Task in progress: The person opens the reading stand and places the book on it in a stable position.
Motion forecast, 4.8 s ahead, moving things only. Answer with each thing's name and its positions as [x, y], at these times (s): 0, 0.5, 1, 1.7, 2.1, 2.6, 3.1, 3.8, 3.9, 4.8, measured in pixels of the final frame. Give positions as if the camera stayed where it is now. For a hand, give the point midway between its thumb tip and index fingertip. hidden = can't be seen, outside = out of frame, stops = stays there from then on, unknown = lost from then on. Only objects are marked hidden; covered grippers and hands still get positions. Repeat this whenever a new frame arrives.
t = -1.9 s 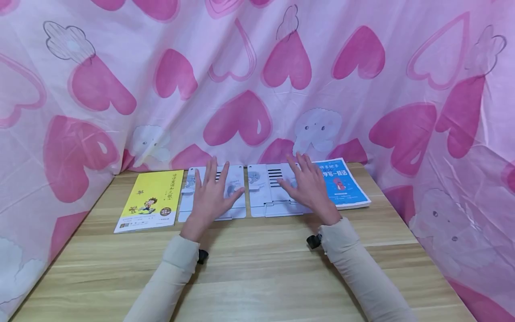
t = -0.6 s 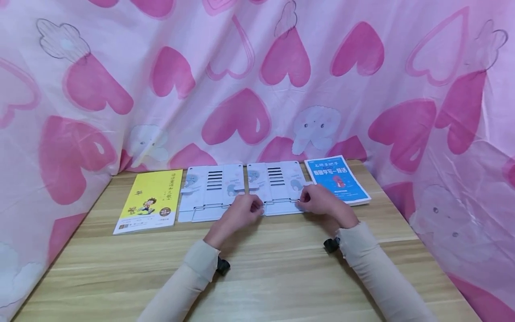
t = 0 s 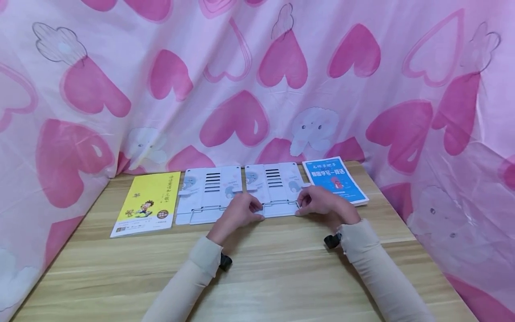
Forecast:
pale blue folding reading stand: [275, 189] [275, 189] [275, 189] [276, 189] [276, 189] [276, 189] [276, 188] [277, 185] [278, 184] [279, 176]
left hand: [265, 215] [265, 216] [264, 218] [265, 218] [257, 210] [251, 188] [251, 188] [247, 178] [247, 177] [249, 173]
right hand: [299, 212] [301, 212] [302, 213] [303, 214] [299, 199] [308, 178] [305, 179] [310, 173] [311, 172] [313, 167]

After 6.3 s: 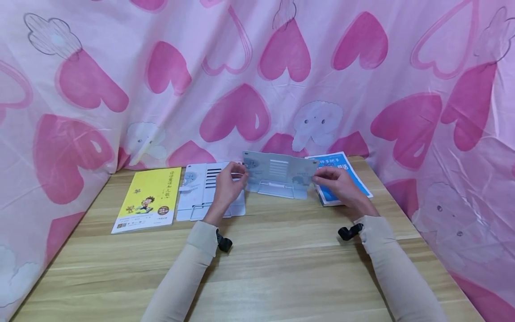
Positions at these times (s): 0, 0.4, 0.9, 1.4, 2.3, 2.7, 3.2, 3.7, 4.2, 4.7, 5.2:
pale blue folding reading stand: [278, 173] [276, 174] [275, 178] [272, 179] [269, 180] [268, 181] [264, 182] [263, 175] [261, 169] [273, 170] [284, 170]
left hand: [247, 172] [249, 175] [250, 172] [250, 164] [282, 180] [279, 179] [271, 176] [258, 168] [249, 164] [268, 171] [282, 176]
right hand: [315, 177] [311, 186] [307, 194] [301, 200] [291, 194] [291, 197] [289, 200] [288, 200] [286, 195] [285, 194] [285, 191]

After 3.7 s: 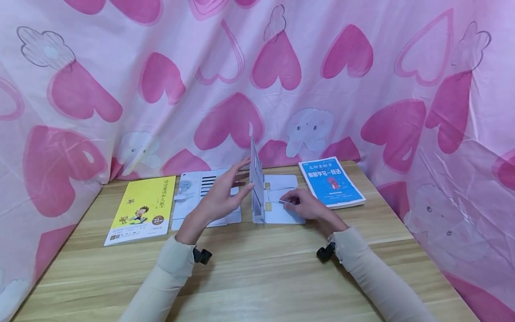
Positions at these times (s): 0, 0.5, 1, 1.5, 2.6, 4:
pale blue folding reading stand: [257, 181] [256, 175] [268, 176] [278, 176] [274, 176] [273, 178]
left hand: [253, 174] [243, 170] [263, 176] [277, 181] [252, 188] [256, 196]
right hand: [283, 205] [281, 200] [279, 200] [279, 196] [261, 202] [264, 199]

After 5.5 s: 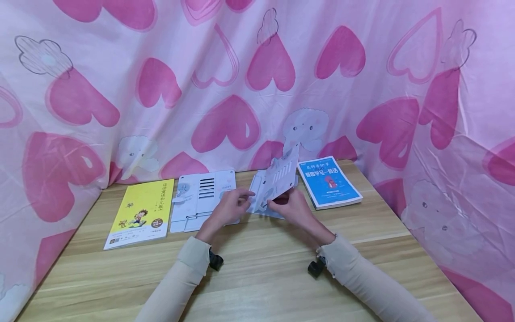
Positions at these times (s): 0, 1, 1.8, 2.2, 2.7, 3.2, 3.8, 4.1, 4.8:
left hand: [254, 199] [267, 197] [267, 197] [266, 198] [267, 198] [268, 199] [262, 188] [258, 185] [254, 186]
right hand: [272, 192] [273, 197] [281, 201] [285, 202] [288, 201] [285, 200] [261, 197] [261, 198] [265, 200]

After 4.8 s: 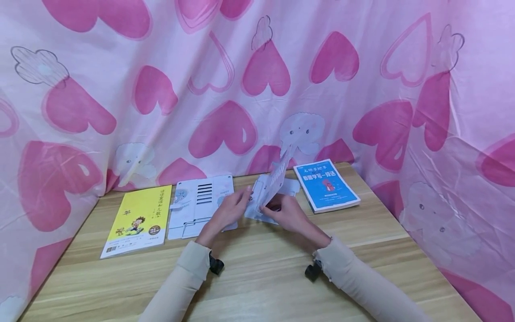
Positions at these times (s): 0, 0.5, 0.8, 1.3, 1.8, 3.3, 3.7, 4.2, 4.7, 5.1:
right hand: [262, 204] [270, 204] [273, 205] [280, 208] [288, 199] [304, 188] [304, 187] [304, 182] stops

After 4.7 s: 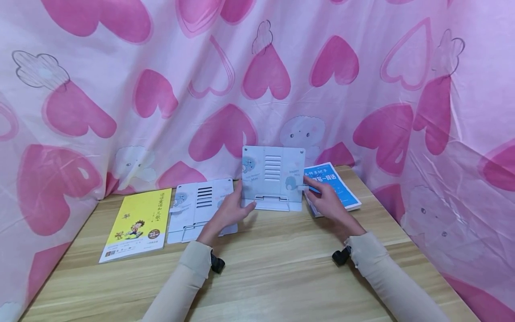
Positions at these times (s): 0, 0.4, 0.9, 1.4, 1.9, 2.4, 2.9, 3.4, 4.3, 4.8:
blue book: [330, 187] [330, 187] [330, 187] [328, 188] [328, 188] [328, 188] [329, 186] [331, 177] [307, 164] [286, 163]
left hand: [248, 191] [249, 189] [257, 187] [301, 204] [317, 213] [319, 207] [320, 206] [320, 200] [283, 186] [261, 181]
right hand: [305, 184] [305, 184] [325, 178] [341, 181] [342, 185] [342, 184] [346, 185] [347, 177] [334, 169] [312, 168]

